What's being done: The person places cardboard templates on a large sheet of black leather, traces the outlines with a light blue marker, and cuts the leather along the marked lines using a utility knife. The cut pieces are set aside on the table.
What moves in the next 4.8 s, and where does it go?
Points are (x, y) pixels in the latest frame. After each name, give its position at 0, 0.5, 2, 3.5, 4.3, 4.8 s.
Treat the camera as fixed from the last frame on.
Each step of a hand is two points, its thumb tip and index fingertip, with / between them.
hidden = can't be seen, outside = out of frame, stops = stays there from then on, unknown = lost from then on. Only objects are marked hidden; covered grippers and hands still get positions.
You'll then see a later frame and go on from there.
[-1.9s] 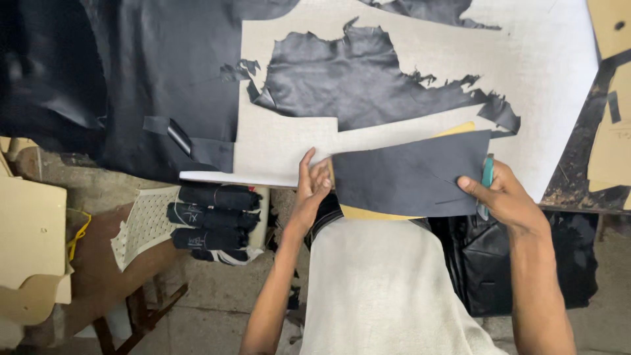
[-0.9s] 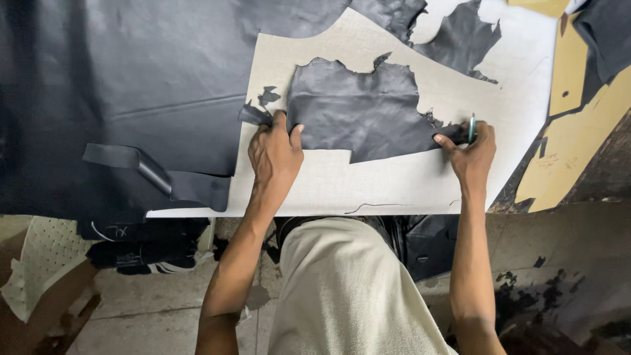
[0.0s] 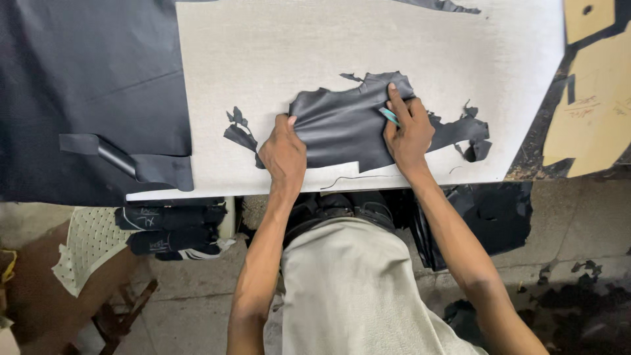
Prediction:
teal utility knife: (389, 116) (394, 119) (603, 151) (444, 172) (426, 156) (337, 136)
ragged black leather remnant: (347, 123) (339, 131) (368, 103) (368, 103) (368, 86) (337, 91)
rectangular cardboard template with hole: hidden hidden hidden (381, 144) (399, 140) (393, 127)
left hand: (292, 119)/(291, 125) (285, 118)/(284, 129) (385, 155)/(372, 131) (306, 174)/(312, 149) (326, 167)/(306, 161) (298, 162)/(296, 169)
right hand: (393, 108)/(390, 83) (399, 110)/(398, 85) (561, 157)/(584, 142) (439, 171)/(433, 150) (415, 153)/(413, 137) (339, 137)/(330, 112)

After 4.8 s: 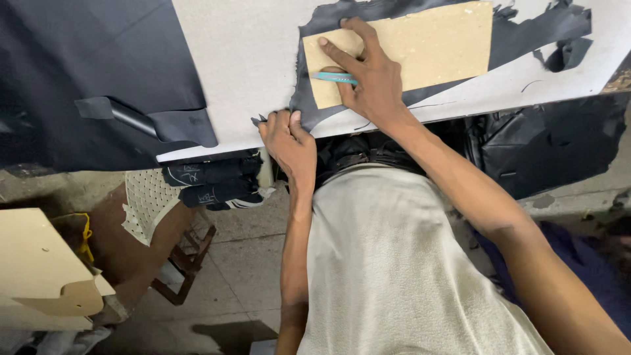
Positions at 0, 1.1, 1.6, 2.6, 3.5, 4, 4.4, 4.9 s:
teal utility knife: (335, 77) (350, 65) (351, 65) (348, 77) (514, 86) (495, 13) (477, 4) (517, 47)
ragged black leather remnant: (340, 14) outside (391, 3) (386, 13) stops
rectangular cardboard template with hole: (404, 53) (415, 48) (412, 53) (408, 63) (399, 68) (389, 70) (385, 70) (371, 81)
left hand: (297, 115)/(297, 123) (316, 53)/(304, 64) (303, 44)/(300, 60) (314, 129)/(306, 123) (362, 122)/(336, 82) (366, 111)/(323, 84) (362, 105)/(312, 69) (354, 113)/(311, 86)
right hand: (339, 77)/(321, 47) (339, 77)/(335, 48) (331, 80)/(335, 45) (333, 88)/(332, 60) (497, 83)/(507, 69) (474, 31)/(493, 16) (463, 25)/(483, 19) (491, 46)/(501, 47)

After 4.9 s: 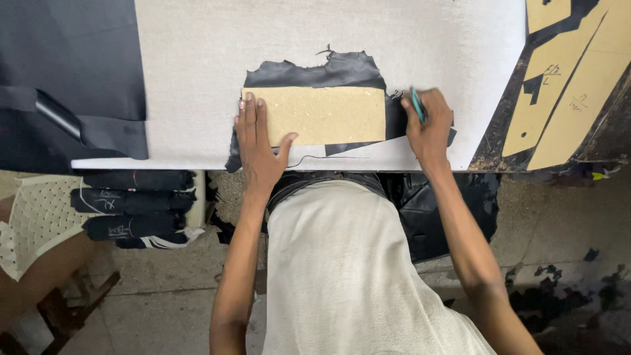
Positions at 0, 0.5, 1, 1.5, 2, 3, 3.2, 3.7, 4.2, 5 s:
teal utility knife: (417, 105) (409, 133) (405, 124) (393, 99) (394, 100) (396, 101) (406, 104) (456, 134) hidden hidden
rectangular cardboard template with hole: (314, 115) (322, 112) (317, 104) (329, 105) (325, 114) stops
left hand: (295, 136)/(260, 104) (277, 152)/(266, 135) (259, 144)/(256, 129) (284, 144)/(273, 124) (309, 149)/(292, 105) (325, 139)/(326, 92) (331, 142)/(332, 93) (341, 144)/(339, 93) (315, 113)/(303, 100) (296, 102)/(293, 94)
right hand: (401, 101)/(407, 102) (391, 131)/(398, 116) (386, 124)/(391, 114) (387, 112)/(386, 92) (266, 93)/(242, 66) (397, 107)/(400, 92) (406, 121)/(410, 105) (456, 149)/(456, 141) (333, 188)/(329, 175) (249, 164)/(246, 144)

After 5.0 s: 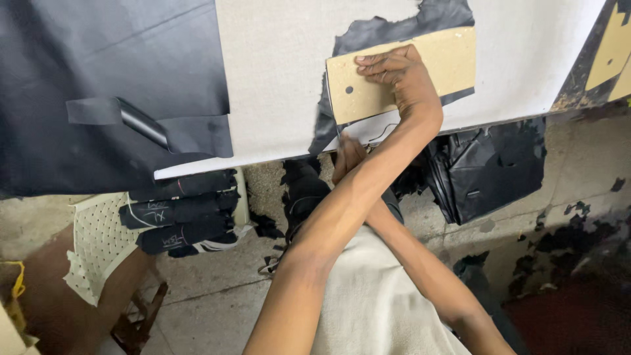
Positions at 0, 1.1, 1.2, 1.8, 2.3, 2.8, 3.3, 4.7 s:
teal utility knife: hidden hidden hidden (591, 111) outside outside outside (459, 37)
ragged black leather remnant: (404, 28) (404, 28) (404, 28) (404, 28) (371, 78) (364, 126) hidden hidden
rectangular cardboard template with hole: (402, 75) (402, 75) (400, 71) (526, 110) (615, 89) outside outside hidden
black leather panel with orange mark: hidden hidden hidden (493, 115) (566, 90) (621, 41) stops
left hand: (377, 61)/(381, 51) (393, 62)/(401, 39) (412, 81)/(418, 42) (562, 145)/(577, 133) (572, 69)/(605, 43) (415, 160)/(418, 158) (314, 189)/(298, 178) (194, 67)/(160, 21)
right hand: (338, 136)/(339, 114) (534, 101)/(518, 80) (540, 97)/(530, 79) (591, 111)/(571, 102) outside/(620, 118) outside (507, 30)/(510, 2) (470, 67)/(469, 32)

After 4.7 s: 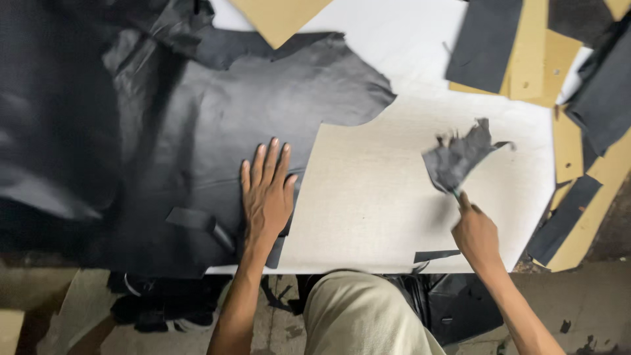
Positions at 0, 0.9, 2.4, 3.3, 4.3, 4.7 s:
teal utility knife: (457, 195) (346, 74) (479, 199) (486, 257) (499, 272) (508, 270)
large black leather sheet: (242, 123) (212, 170) (377, 231) (361, 190) (403, 226) (402, 224)
left hand: (296, 178)/(288, 148) (290, 263)/(290, 253) (214, 265)/(208, 270) (308, 260)/(297, 257) (493, 247)/(497, 222) (460, 244)/(466, 220)
right hand: (464, 216)/(464, 194) (342, 87)/(360, 89) (470, 207)/(481, 210) (463, 250)/(476, 257) (488, 269)/(487, 263) (503, 267)/(486, 260)

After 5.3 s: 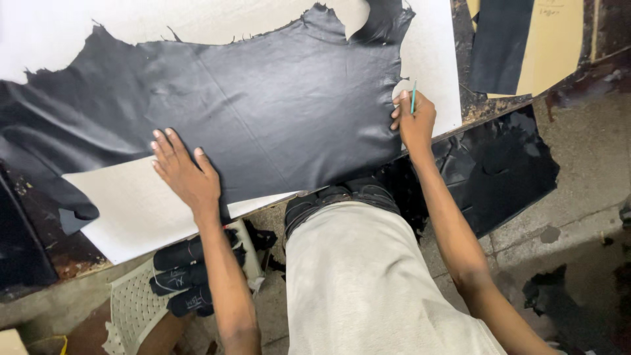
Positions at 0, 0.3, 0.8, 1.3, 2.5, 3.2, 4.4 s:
teal utility knife: (413, 100) (393, 47) (382, 56) (364, 73) (411, 74) (409, 93) (300, 156)
large black leather sheet: (242, 113) (233, 112) (205, 115) (182, 121) (210, 137) (207, 148) (218, 143)
left hand: (197, 150)/(166, 131) (108, 129)/(77, 111) (5, 172)/outside (13, 178)/(8, 187) (67, 246)/(53, 231) (284, 117)/(261, 85) (138, 217)/(72, 233)
right hand: (401, 93)/(396, 104) (369, 67)/(395, 62) (362, 69)/(382, 70) (347, 91)/(364, 96) (393, 80)/(404, 88) (398, 103)/(402, 103) (291, 171)/(303, 168)

